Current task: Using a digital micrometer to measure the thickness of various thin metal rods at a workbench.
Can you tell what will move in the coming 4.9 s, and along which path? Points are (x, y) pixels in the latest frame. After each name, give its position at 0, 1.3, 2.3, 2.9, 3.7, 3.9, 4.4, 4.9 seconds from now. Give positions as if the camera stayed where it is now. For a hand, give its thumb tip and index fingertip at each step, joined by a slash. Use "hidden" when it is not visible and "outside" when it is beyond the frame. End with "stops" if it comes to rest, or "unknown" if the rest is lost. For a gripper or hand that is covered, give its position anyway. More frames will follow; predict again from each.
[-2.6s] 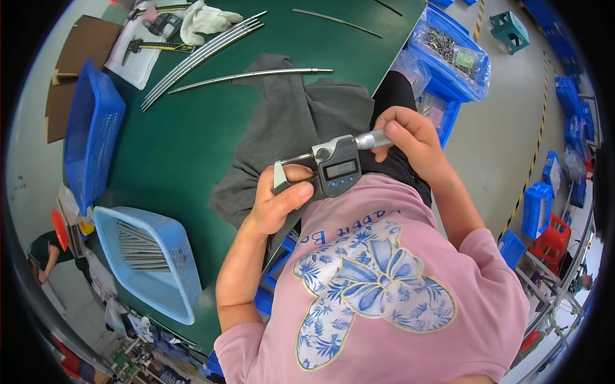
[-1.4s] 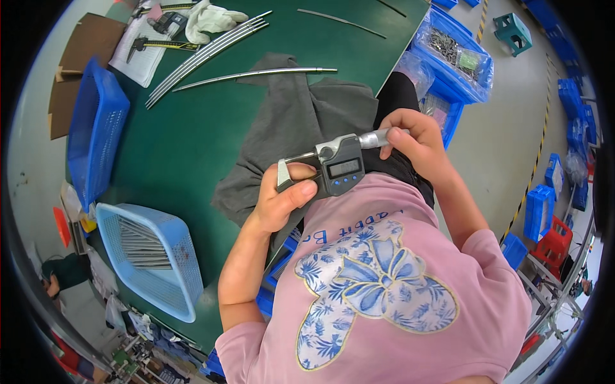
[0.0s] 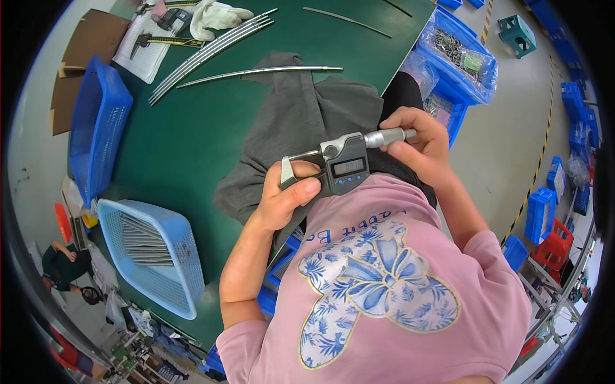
digital micrometer: (344, 157) (343, 159) (340, 157) (340, 158) (340, 159) (345, 159) (342, 163) (357, 135)
left hand: (312, 187)/(322, 185) (311, 189)/(319, 189) (308, 186)/(318, 188) (313, 190)/(312, 192) (312, 186)/(308, 192) (312, 187)/(322, 183) (315, 191)/(317, 193) (335, 154)/(336, 160)
right hand: (392, 143)/(387, 127) (393, 139)/(387, 128) (388, 143)/(383, 129) (394, 131)/(375, 131) (391, 142)/(385, 128) (399, 145)/(398, 128) (396, 152)/(375, 144) (411, 139)/(414, 124)

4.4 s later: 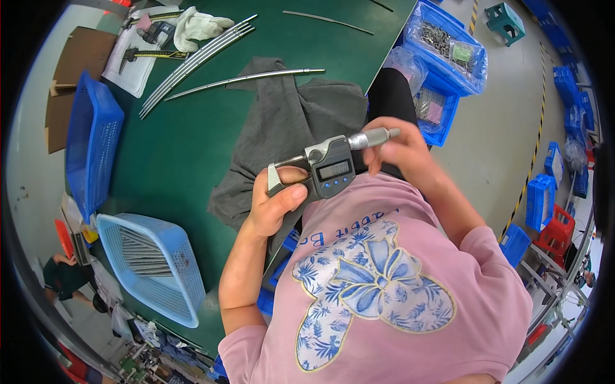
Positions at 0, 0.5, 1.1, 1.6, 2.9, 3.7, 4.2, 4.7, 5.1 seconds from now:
digital micrometer: (330, 161) (343, 132) (347, 97) (350, 92) (337, 146) (435, 101) (407, 97) (403, 81) (448, 99)
shiny steel rod with collar: (245, 77) (245, 77) (245, 77) (245, 77) (245, 77) (241, 81) (210, 80) (203, 105) (199, 112)
left hand: (303, 192)/(307, 193) (322, 153)/(324, 159) (324, 125)/(333, 132) (325, 129)/(332, 136) (321, 187)/(324, 184) (227, 73)/(235, 94) (181, 91)/(198, 83) (151, 119)/(175, 102) (165, 112)/(158, 91)
right hand: (383, 147)/(363, 140) (398, 132)/(401, 116) (415, 65)/(420, 77) (402, 84)/(398, 76) (388, 157)/(359, 113) (468, 92)/(428, 65) (402, 104)/(391, 80) (360, 92)/(368, 72) (442, 93)/(414, 77)

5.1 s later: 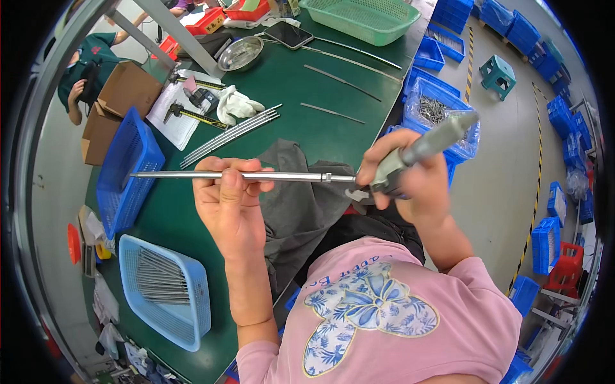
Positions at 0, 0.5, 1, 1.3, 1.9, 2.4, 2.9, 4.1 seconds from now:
digital micrometer: (394, 171) (391, 147) (378, 152) (376, 151) (371, 153) (364, 154) (363, 155) (357, 151)
left hand: (229, 170)/(224, 156) (244, 172)/(239, 163) (249, 173)/(244, 165) (248, 171)/(242, 165) (250, 170)/(245, 162) (247, 169)/(244, 162) (248, 170)/(242, 162) (241, 169)/(241, 155)
right hand: (387, 168)/(375, 161) (424, 81)/(352, 134) (409, 84)/(340, 141) (406, 82)/(340, 144) (399, 86)/(339, 145) (386, 93)/(331, 145) (388, 90)/(334, 145) (381, 89)/(324, 144)

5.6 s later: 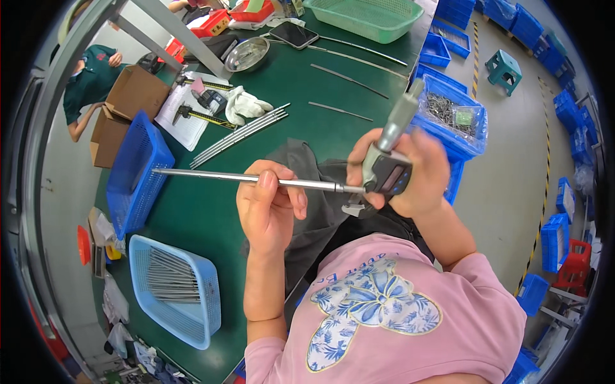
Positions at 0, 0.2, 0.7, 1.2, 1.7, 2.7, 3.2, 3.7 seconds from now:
digital micrometer: (386, 165) (396, 152) (385, 155) (382, 157) (380, 157) (374, 162) stops
left hand: (262, 173)/(287, 174) (267, 181)/(292, 184) (266, 180)/(289, 185) (270, 179)/(293, 184) (271, 180)/(292, 184) (265, 181)/(286, 188) (262, 180)/(283, 187) unknown
right hand: (418, 124)/(357, 156) (426, 92)/(365, 139) (409, 91)/(349, 144) (409, 92)/(350, 146) (407, 89)/(348, 148) (400, 97)/(342, 154) (394, 99)/(340, 154) (397, 101)/(344, 158)

